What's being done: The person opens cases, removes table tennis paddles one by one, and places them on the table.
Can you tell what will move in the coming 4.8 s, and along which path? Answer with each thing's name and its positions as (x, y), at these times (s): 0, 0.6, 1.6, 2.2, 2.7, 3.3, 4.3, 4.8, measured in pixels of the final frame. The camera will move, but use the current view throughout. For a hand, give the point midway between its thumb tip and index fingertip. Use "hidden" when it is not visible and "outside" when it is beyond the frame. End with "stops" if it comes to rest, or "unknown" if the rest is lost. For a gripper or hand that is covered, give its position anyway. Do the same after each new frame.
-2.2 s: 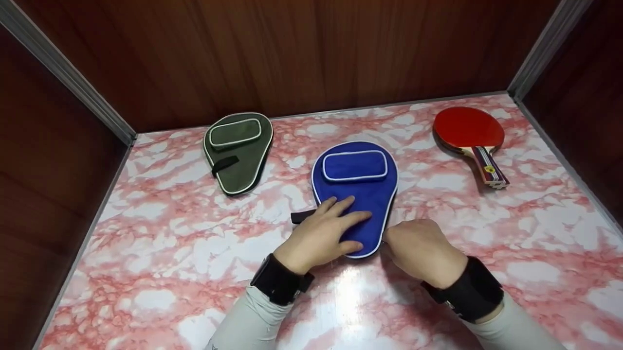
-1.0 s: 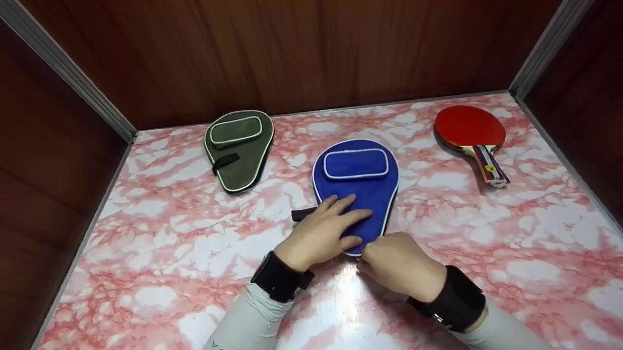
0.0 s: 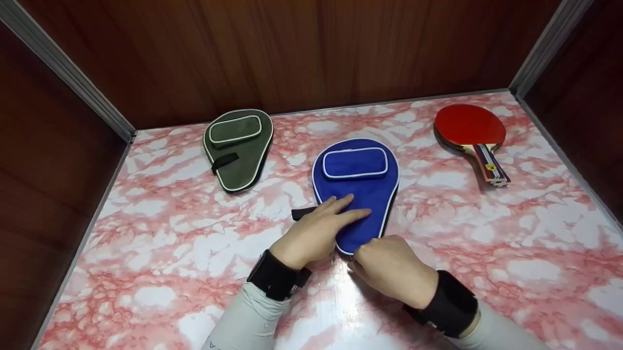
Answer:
blue paddle case: (355, 191) (356, 190) (357, 191) (350, 183) (351, 184) (349, 181) (318, 201) (314, 204)
left hand: (355, 219) (354, 218) (358, 216) (369, 203) (362, 192) (354, 185) (297, 220) (292, 227)
right hand: (363, 263) (358, 263) (393, 216) (409, 184) (405, 186) (398, 192) (388, 204) (382, 210)

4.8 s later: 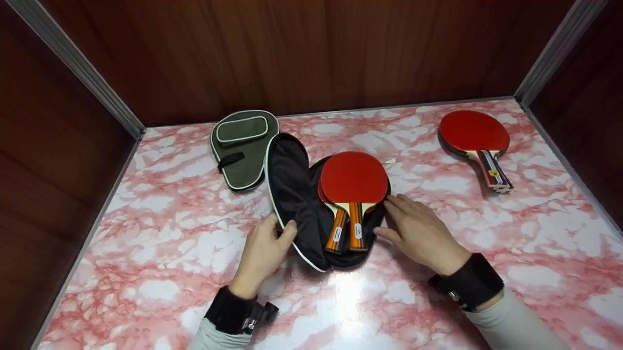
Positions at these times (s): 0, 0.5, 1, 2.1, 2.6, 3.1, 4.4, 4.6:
red paddle with orange handle: (354, 190) (354, 190) (346, 185) (342, 185) (341, 186) (343, 183) (347, 172) (353, 170)
right hand: (385, 212) (378, 205) (363, 214) (363, 216) (365, 216) (372, 210) (377, 198) (382, 196)

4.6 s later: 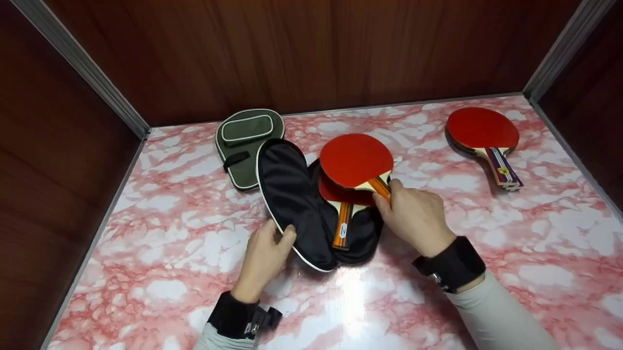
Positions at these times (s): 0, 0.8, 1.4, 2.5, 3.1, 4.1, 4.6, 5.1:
red paddle with orange handle: (360, 168) (373, 170) (381, 166) (409, 144) (407, 145) (404, 146) stops
right hand: (390, 194) (398, 193) (405, 189) (427, 166) (424, 169) (416, 178) (407, 172) (358, 216)

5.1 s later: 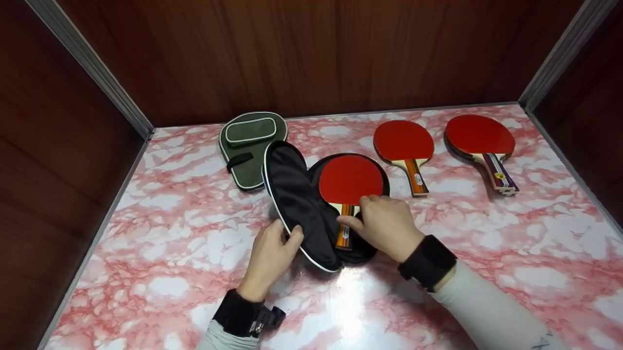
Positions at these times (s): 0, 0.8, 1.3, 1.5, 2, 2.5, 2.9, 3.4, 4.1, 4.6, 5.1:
red paddle with orange handle: (350, 190) (351, 191) (347, 193) (346, 193) (348, 193) (353, 187) (372, 161) (407, 141) (412, 146) (409, 145) (402, 145)
right hand: (359, 217) (354, 225) (358, 231) (360, 232) (367, 230) (378, 220) (394, 199) (421, 174) (423, 176) (420, 178) (418, 180)

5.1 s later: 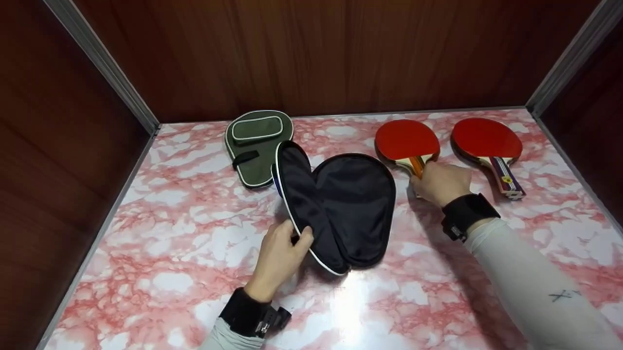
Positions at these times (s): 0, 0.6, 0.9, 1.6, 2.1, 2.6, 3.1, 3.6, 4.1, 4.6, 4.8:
blue paddle case: (332, 207) (332, 208) (331, 207) (333, 207) (347, 207) (353, 205) (353, 208) (352, 213) (352, 214) (351, 214) (348, 210)
left hand: (312, 231) (311, 231) (311, 232) (317, 227) (337, 215) (353, 215) (368, 224) (368, 232) (369, 247) (358, 267) (358, 262)
right hand: (424, 182) (425, 181) (431, 166) (389, 207) (392, 212) (396, 211) (402, 207) (402, 211) (401, 208) stops

